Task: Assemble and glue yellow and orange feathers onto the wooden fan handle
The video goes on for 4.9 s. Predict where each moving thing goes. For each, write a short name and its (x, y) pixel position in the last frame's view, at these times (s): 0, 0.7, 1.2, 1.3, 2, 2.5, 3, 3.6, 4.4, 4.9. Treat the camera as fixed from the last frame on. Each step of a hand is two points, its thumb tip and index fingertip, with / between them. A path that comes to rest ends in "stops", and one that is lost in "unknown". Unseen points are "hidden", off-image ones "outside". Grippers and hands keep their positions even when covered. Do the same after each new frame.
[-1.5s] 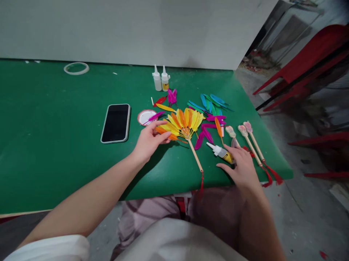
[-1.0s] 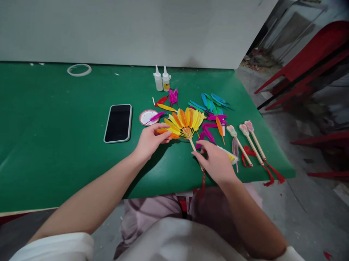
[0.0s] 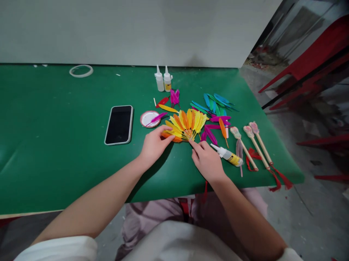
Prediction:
left hand: (175, 137)/(172, 130) (175, 142)/(175, 140) (175, 142)/(176, 140) (176, 143)/(177, 141) (177, 148)/(183, 142) (172, 147)/(176, 143) (161, 129)/(156, 121) (169, 131)/(162, 113) (169, 131)/(164, 115) (170, 131)/(164, 115)

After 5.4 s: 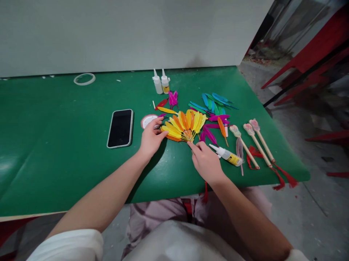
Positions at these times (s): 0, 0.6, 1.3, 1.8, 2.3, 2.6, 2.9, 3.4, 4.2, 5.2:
yellow and orange feather fan with wooden handle: (187, 131) (186, 132) (184, 132) (181, 133) (180, 126) (179, 121) (177, 122) (176, 123) (177, 124) (179, 126)
orange feather: (173, 138) (170, 139) (170, 140) (168, 141) (163, 138) (159, 132) (156, 131) (154, 133) (155, 133) (161, 136)
left hand: (169, 132)/(164, 118) (160, 124)/(158, 118) (170, 131)/(162, 120) (172, 134)/(164, 120) (166, 129)/(154, 112) (159, 125)/(162, 121) (175, 135)/(175, 134) (174, 136)/(174, 135) (171, 134)/(171, 133) (163, 128)/(163, 129)
right hand: (193, 152)/(188, 142) (193, 152)/(189, 142) (192, 151)/(189, 140) (189, 152)/(188, 139) (182, 142)/(183, 135) (180, 136)/(180, 133) (178, 137)/(178, 134) (178, 138)/(176, 136) (178, 137)/(179, 141) (178, 139)/(180, 142)

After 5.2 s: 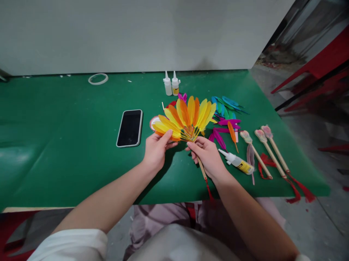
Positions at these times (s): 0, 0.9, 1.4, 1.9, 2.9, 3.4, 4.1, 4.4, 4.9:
yellow and orange feather fan with wooden handle: (189, 129) (187, 131) (187, 131) (186, 131) (185, 132) stops
orange feather: (171, 138) (170, 141) (169, 141) (169, 142) (167, 143) (165, 145) stops
left hand: (173, 130)/(172, 131) (171, 129)/(170, 130) (170, 129)/(169, 130) (168, 127)/(167, 125) (161, 124)/(162, 125) (160, 123)/(161, 124) (161, 125)/(153, 117) (158, 124)/(154, 118) (160, 123)/(150, 114)
right hand: (188, 142)/(189, 145) (186, 144)/(188, 149) (185, 145)/(188, 149) (184, 145)/(188, 150) (184, 146)/(186, 150) (183, 148)/(185, 152) stops

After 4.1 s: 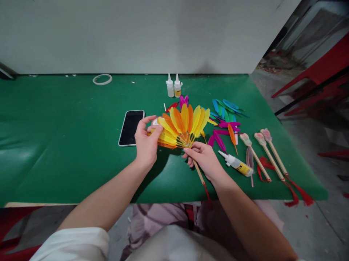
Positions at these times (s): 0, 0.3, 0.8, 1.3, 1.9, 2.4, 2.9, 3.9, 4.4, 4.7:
orange feather: (166, 145) (166, 145) (166, 146) (166, 146) (162, 136) (160, 137) (160, 137) (164, 134) stops
left hand: (163, 125)/(156, 118) (160, 124)/(157, 118) (163, 124)/(152, 114) (162, 124)/(154, 114) (176, 132)/(175, 128) (178, 134)/(175, 131) (178, 134)/(175, 131) (181, 137)/(180, 138) stops
right hand: (184, 149)/(186, 151) (184, 148)/(185, 151) (183, 149)/(186, 153) (183, 148)/(186, 153) (189, 144)/(190, 147) (191, 143)/(189, 148) (185, 145)/(186, 149) stops

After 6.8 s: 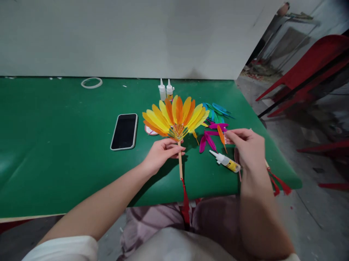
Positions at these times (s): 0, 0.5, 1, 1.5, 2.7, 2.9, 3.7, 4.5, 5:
yellow and orange feather fan with wooden handle: (177, 127) (180, 134) (177, 143) stops
glue bottle with yellow label: (227, 162) (227, 162) (227, 162) (227, 162) (211, 154) (211, 155) (217, 152) (217, 154) (213, 160)
orange feather: (155, 130) (162, 132) (158, 145) hidden (161, 146) stops
orange feather: (221, 136) (221, 133) (222, 129) (175, 147) (177, 179) stops
left hand: (184, 147)/(183, 144) (186, 151)/(182, 155) (185, 157)/(177, 167) (183, 149)/(185, 146) (178, 170)/(192, 164) (178, 170)/(192, 163) (179, 169)/(190, 161) stops
right hand: (227, 131)/(228, 132) (224, 141)/(229, 145) (222, 138)/(224, 141) (198, 156)/(199, 149) (205, 158)/(209, 151) (203, 160)/(210, 152) (214, 157)/(213, 155) (216, 158)/(207, 163) (213, 165)/(207, 170)

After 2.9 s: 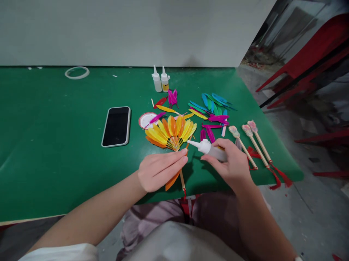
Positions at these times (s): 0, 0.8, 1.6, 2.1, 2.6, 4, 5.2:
glue bottle with yellow label: (212, 150) (218, 147) (218, 150) (214, 156) (221, 148) (219, 158) (221, 145)
right hand: (202, 156)/(211, 147) (214, 152)/(213, 151) (217, 153)/(207, 159) (213, 162)/(207, 168) (221, 154)/(216, 159) (217, 164)/(213, 171) (223, 148)/(221, 136)

